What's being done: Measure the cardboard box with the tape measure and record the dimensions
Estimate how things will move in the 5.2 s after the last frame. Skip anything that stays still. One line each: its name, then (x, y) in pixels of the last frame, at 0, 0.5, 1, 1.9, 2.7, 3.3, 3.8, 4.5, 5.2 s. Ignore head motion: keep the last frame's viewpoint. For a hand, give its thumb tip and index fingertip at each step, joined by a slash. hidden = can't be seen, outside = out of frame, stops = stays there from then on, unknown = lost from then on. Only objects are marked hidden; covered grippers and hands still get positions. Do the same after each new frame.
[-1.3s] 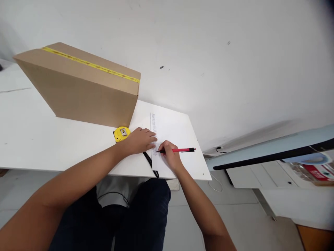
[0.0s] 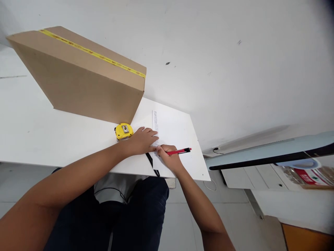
cardboard box with yellow tape: (86, 75) (86, 75) (86, 75) (86, 75) (94, 80) (96, 81) (119, 98) (128, 126) (132, 135)
yellow tape measure: (124, 132) (124, 132) (124, 132) (124, 132) (124, 132) (150, 158) (202, 146) (181, 150) hidden
red and black pen: (175, 152) (175, 151) (175, 151) (179, 154) (173, 129) (221, 152) stops
left hand: (157, 148)/(158, 141) (158, 148)/(158, 141) (158, 148)/(158, 140) (157, 149)/(158, 141) (100, 84)/(95, 60) (104, 92)/(98, 72) (110, 121)/(110, 107) (60, 131)/(75, 107) outside
right hand: (156, 146)/(161, 158) (157, 146)/(162, 157) (158, 146)/(163, 157) (163, 142)/(162, 152) (156, 130)/(158, 123) (136, 171)/(156, 145) (204, 149)/(188, 137) (177, 150)/(172, 145) unknown

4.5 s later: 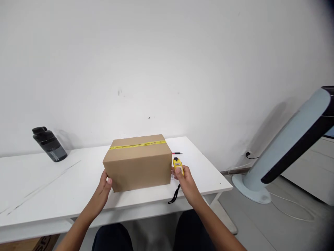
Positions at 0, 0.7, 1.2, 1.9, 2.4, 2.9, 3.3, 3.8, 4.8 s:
yellow tape measure: (178, 166) (169, 200) (192, 144) (185, 151) (185, 151) (189, 158) (178, 195) (186, 196) (177, 205)
left hand: (111, 176)/(113, 164) (153, 212)/(157, 206) (100, 154)/(106, 147) (102, 171)/(110, 160) (102, 171)/(110, 159) (109, 174)/(109, 171) (159, 202)/(160, 202) (173, 210)/(171, 200) (129, 190)/(135, 171)
right hand: (174, 167)/(175, 166) (178, 215)/(168, 178) (200, 141)/(199, 135) (190, 149)/(187, 142) (190, 151)/(188, 143) (195, 158)/(194, 149) (186, 199)/(186, 187) (192, 191)/(188, 184) (181, 205)/(174, 176)

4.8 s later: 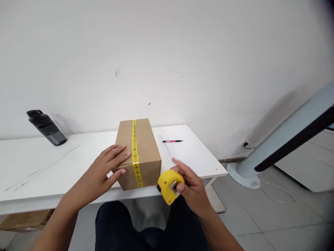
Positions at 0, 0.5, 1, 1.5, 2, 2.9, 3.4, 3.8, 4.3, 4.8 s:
cardboard box with yellow tape: (137, 153) (136, 154) (136, 154) (136, 154) (136, 154) (136, 154) (136, 154) (136, 154) (136, 151) (141, 160)
yellow tape measure: (170, 185) (137, 172) (171, 140) (171, 149) (173, 147) (172, 153) (172, 152) (165, 200) (155, 193) (150, 213)
left hand: (124, 171)/(130, 154) (117, 183)/(120, 181) (106, 165)/(107, 162) (110, 170)/(112, 163) (109, 169)/(110, 166) (109, 169)/(109, 169) (109, 170)/(108, 171) (151, 214)/(153, 216) (109, 186)/(110, 169) (138, 185)/(143, 168)
right hand: (174, 186)/(170, 160) (135, 182)/(140, 151) (173, 143)/(175, 132) (173, 151)/(174, 138) (175, 151)/(177, 138) (175, 156)/(177, 142) (175, 157)/(177, 143) (172, 202)/(169, 184) (160, 191)/(159, 171) (154, 201)/(147, 199)

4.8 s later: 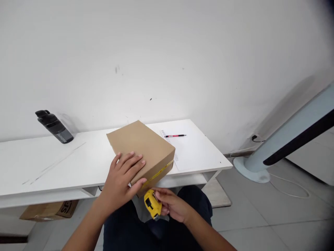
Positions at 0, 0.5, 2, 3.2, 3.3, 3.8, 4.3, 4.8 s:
cardboard box with yellow tape: (141, 153) (133, 154) (135, 151) stops
yellow tape measure: (153, 204) (162, 175) (175, 139) (172, 143) (170, 145) (168, 146) (170, 141) (169, 142)
left hand: (140, 177)/(145, 161) (124, 178)/(123, 166) (123, 173)/(120, 166) (127, 176)/(121, 171) (128, 176)/(121, 172) (126, 175)/(124, 173) (126, 174)/(123, 168) (126, 174)/(124, 167)
right hand: (157, 193)/(150, 191) (170, 171)/(162, 161) (188, 137)/(183, 130) (185, 143)/(183, 135) (187, 143)/(184, 135) (186, 142)/(184, 134) (185, 140)/(181, 132) (185, 141)/(181, 132)

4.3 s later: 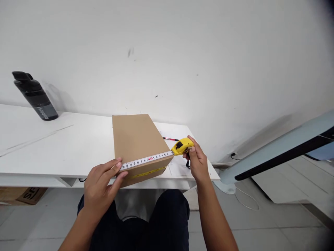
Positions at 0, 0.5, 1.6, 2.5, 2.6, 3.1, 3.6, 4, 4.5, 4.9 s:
yellow tape measure: (183, 146) (182, 146) (166, 200) (136, 153) (135, 155) (138, 154) stops
red and black pen: (171, 139) (171, 139) (171, 139) (171, 139) (171, 139) (172, 138) (192, 153) (178, 152) stops
left hand: (122, 170)/(122, 164) (121, 171)/(123, 164) (159, 209)/(160, 206) (124, 182)/(126, 168) (124, 181)/(124, 168) (126, 179)/(124, 167) (180, 192)/(178, 176) (172, 180)/(171, 169) stops
right hand: (190, 147)/(186, 137) (190, 147)/(185, 137) (176, 196)/(169, 187) (139, 150)/(140, 149) (141, 150)/(141, 150) (173, 140)/(174, 137) (184, 147)/(177, 150) (167, 151)/(169, 160) stops

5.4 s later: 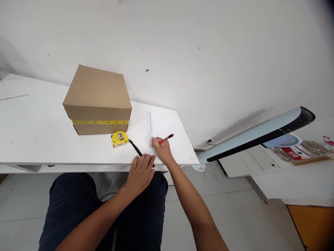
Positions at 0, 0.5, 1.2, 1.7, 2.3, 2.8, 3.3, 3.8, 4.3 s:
cardboard box with yellow tape: (99, 100) (99, 100) (99, 100) (99, 100) (99, 100) (99, 100) (97, 103) (100, 105) (106, 120)
yellow tape measure: (120, 139) (120, 139) (120, 139) (120, 139) (120, 139) (120, 139) (120, 141) (118, 140) (160, 137)
red and black pen: (163, 140) (164, 140) (163, 140) (163, 140) (161, 130) (162, 132) (163, 135) stops
left hand: (154, 169)/(155, 156) (154, 169)/(155, 156) (154, 169)/(155, 156) (153, 169)/(153, 157) (153, 173)/(153, 158) (157, 174)/(154, 158) (121, 121)/(116, 99) (107, 116)/(104, 101) (116, 136)/(111, 121)
right hand: (153, 138)/(155, 148) (153, 138)/(155, 148) (154, 138)/(157, 148) (155, 136)/(156, 147) (162, 132)/(165, 130) unknown

